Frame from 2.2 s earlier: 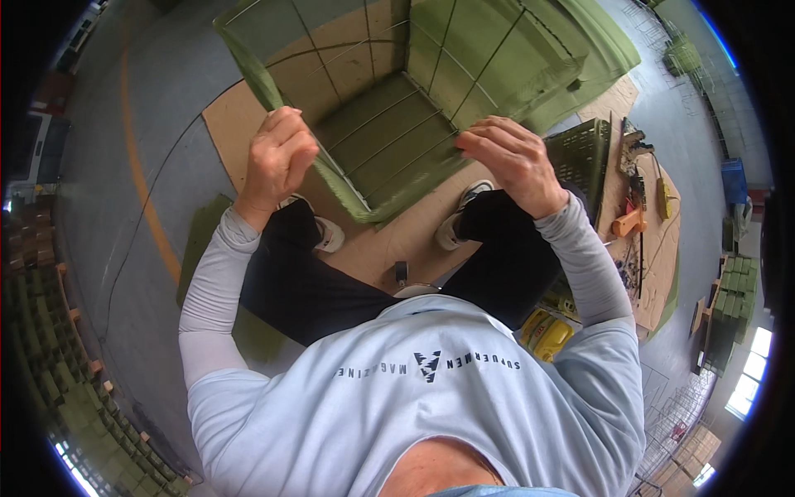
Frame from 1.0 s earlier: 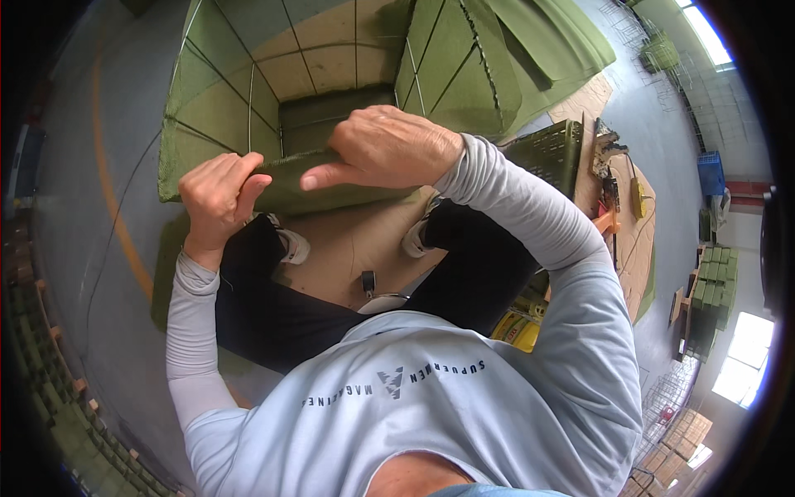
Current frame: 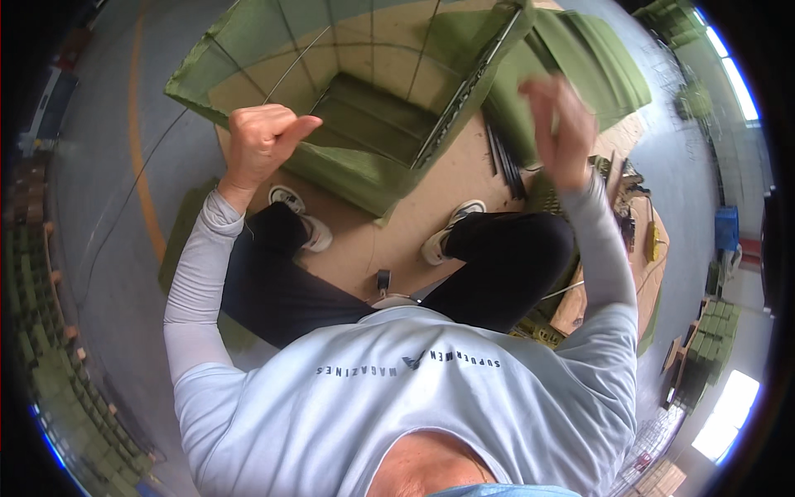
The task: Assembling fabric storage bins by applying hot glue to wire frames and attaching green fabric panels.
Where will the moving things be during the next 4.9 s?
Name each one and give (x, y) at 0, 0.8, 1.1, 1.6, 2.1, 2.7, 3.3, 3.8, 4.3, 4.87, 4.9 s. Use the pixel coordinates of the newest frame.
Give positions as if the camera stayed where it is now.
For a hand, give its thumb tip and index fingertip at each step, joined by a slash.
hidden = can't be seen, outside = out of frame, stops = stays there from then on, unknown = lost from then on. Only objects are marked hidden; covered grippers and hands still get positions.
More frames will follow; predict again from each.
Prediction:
green mesh wire-frame bin: (366, 99) (346, 114) (329, 115) (347, 106) (352, 101) (344, 86) (321, 98) (327, 91) (331, 84) (333, 94) (328, 94)
left hand: (317, 113)/(281, 133) (380, 192)/(374, 176) (382, 176)/(379, 170) (351, 172)/(347, 154) (411, 203)/(409, 166) (338, 164)/(321, 165) (354, 162)/(352, 140) (378, 128)/(370, 121) (400, 113)/(395, 99) (363, 92)/(358, 82) (339, 93)/(333, 78)
right hand: (522, 94)/(523, 90) (405, 220)/(427, 185) (384, 218)/(395, 173) (391, 201)/(418, 191) (447, 155)/(446, 126) (346, 132)/(403, 125) (420, 87)/(416, 64) (408, 108)/(409, 103) (454, 75)/(442, 56) (427, 61)/(415, 45) (425, 50)/(411, 32)

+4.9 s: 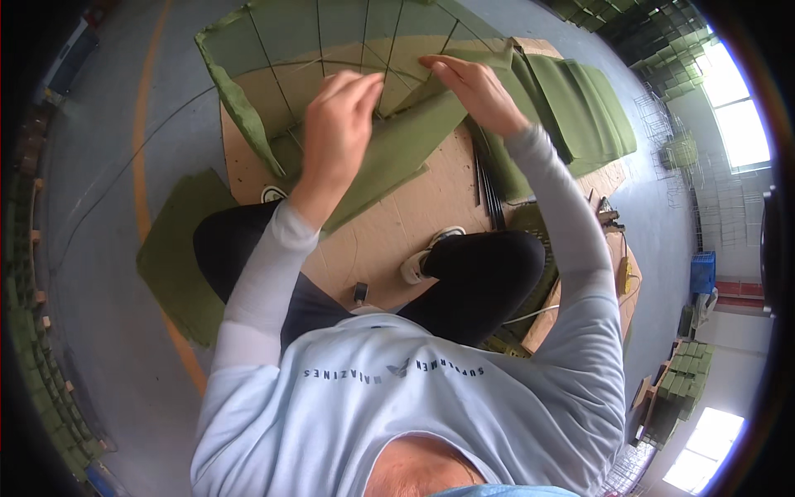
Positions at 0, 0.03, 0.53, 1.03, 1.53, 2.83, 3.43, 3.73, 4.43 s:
green mesh wire-frame bin: (350, 97) (348, 95) (339, 99) (331, 109) (359, 119) (377, 110) (386, 111) (395, 114) (401, 121)
left hand: (378, 98)/(375, 89) (359, 94)/(357, 81) (363, 132)/(356, 137) (323, 166)/(320, 157) (420, 171)/(410, 177) (436, 146)/(436, 148) (425, 161)/(426, 153) (441, 163)/(439, 160) (420, 160)/(416, 148)
right hand: (435, 82)/(426, 67) (435, 72)/(426, 54) (354, 158)/(377, 131) (350, 155)/(367, 135) (391, 141)/(424, 145) (426, 172)/(440, 153) (467, 180)/(461, 163) (458, 180)/(457, 176) (420, 181)/(435, 166)

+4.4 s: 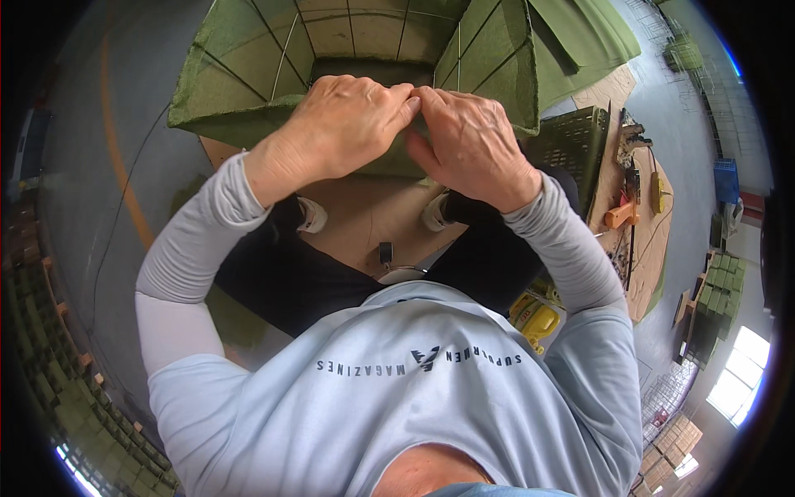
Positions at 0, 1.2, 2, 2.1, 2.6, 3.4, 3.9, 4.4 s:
green mesh wire-frame bin: (370, 68) (346, 67) (343, 64) (345, 66) (344, 68) (335, 70) (338, 67) (349, 73)
left hand: (407, 108)/(399, 94) (416, 110)/(409, 103) (410, 97)/(409, 94) (399, 87)/(403, 76) (381, 108)/(378, 103) (361, 100)/(348, 100) (329, 107)/(327, 93) (397, 120)/(378, 82)
right hand: (414, 133)/(428, 111) (438, 113)/(438, 105) (430, 118)/(427, 106) (431, 122)/(427, 108) (411, 116)/(414, 105) (390, 110)/(389, 104) (367, 111)/(359, 101) (405, 129)/(413, 91)

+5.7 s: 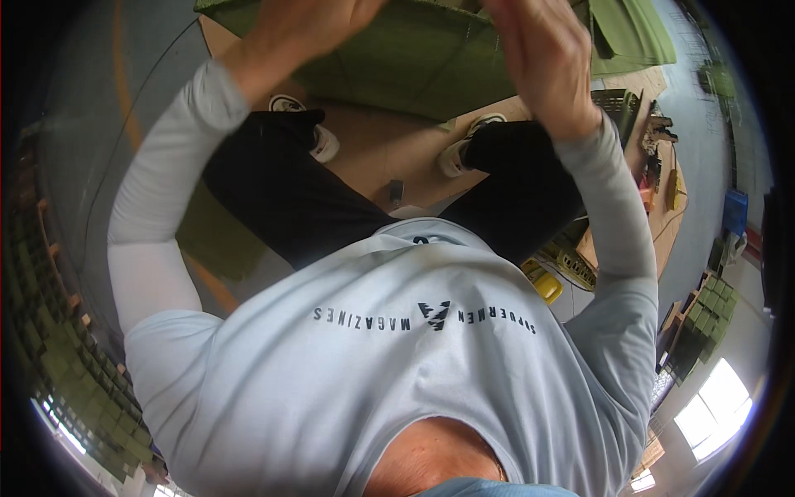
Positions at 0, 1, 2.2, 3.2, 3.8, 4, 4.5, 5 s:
green mesh wire-frame bin: (397, 37) outside outside outside (395, 72) (405, 53) outside outside
left hand: outside (425, 29)/outside (453, 21)/(437, 17) (360, 34)/(344, 29) (362, 184)/(367, 152) (406, 173)/(429, 123) (467, 52)/(459, 31) outside
right hand: (486, 3)/outside (410, 40)/outside (480, 37)/(476, 28) (481, 67)/(476, 52) (451, 204)/(457, 172) (499, 193)/(520, 160) outside outside

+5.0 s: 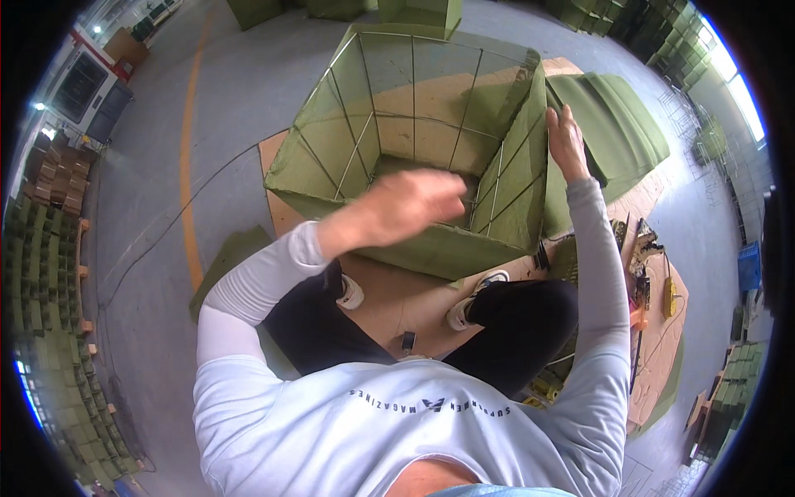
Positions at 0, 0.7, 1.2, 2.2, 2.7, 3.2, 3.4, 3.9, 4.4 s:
green mesh wire-frame bin: (420, 155) (417, 171) (415, 169) (389, 164) (393, 171) (380, 170) (385, 171) (408, 177) (423, 168)
left hand: (461, 208)/(455, 187) (293, 104)/(265, 87) (286, 162)/(267, 169) (276, 177)/(271, 180) (274, 175)/(268, 177) (302, 205)/(299, 191) (307, 203)/(303, 192) (367, 208)/(368, 198) (369, 217)/(368, 204)
right hand: (546, 109)/(564, 105) (546, 124)/(553, 113) (494, 225)/(495, 200) (298, 161)/(294, 158) (295, 163)/(290, 161) (351, 214)/(358, 205) (351, 215)/(360, 208) (408, 227)/(398, 215) (433, 240)/(429, 226)

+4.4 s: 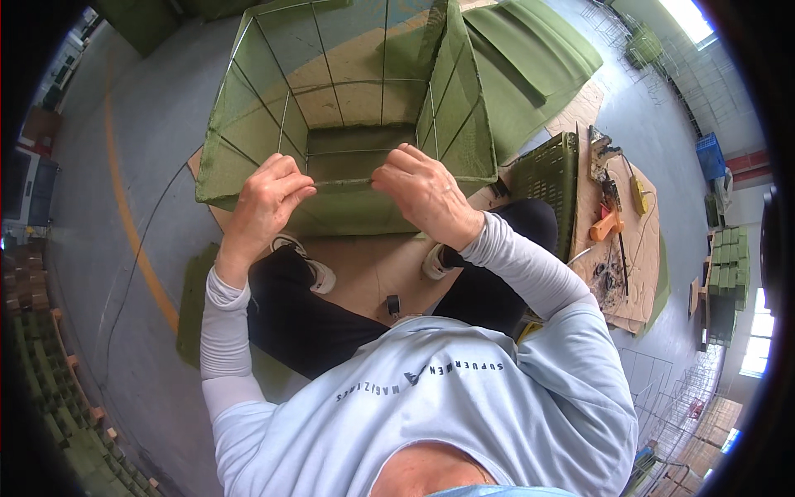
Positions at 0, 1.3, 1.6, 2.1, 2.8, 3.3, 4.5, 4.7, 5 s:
green mesh wire-frame bin: (354, 124) (382, 202) (376, 253) (369, 265) (367, 269) (363, 267) (346, 268) (340, 267) (334, 261)
orange hot glue gun: hidden (628, 227) (648, 202) (572, 232) (543, 304) (541, 307) (554, 304) (515, 297) (425, 294)
left hand: (312, 192)/(307, 179) (379, 282)/(381, 262) (380, 322)/(387, 297) (391, 327)/(404, 308) (393, 364)/(401, 349) (372, 347)/(367, 326) (327, 355)/(326, 346) (331, 355)/(329, 347) (336, 363)/(329, 355)
right hand: (386, 194)/(377, 182) (611, 222)/(608, 223) (635, 209)/(635, 186) (573, 322)/(534, 270) (555, 333)/(511, 301) (544, 331)/(508, 301) (545, 342)/(507, 300) (501, 340)/(466, 291) (422, 335)/(395, 301)

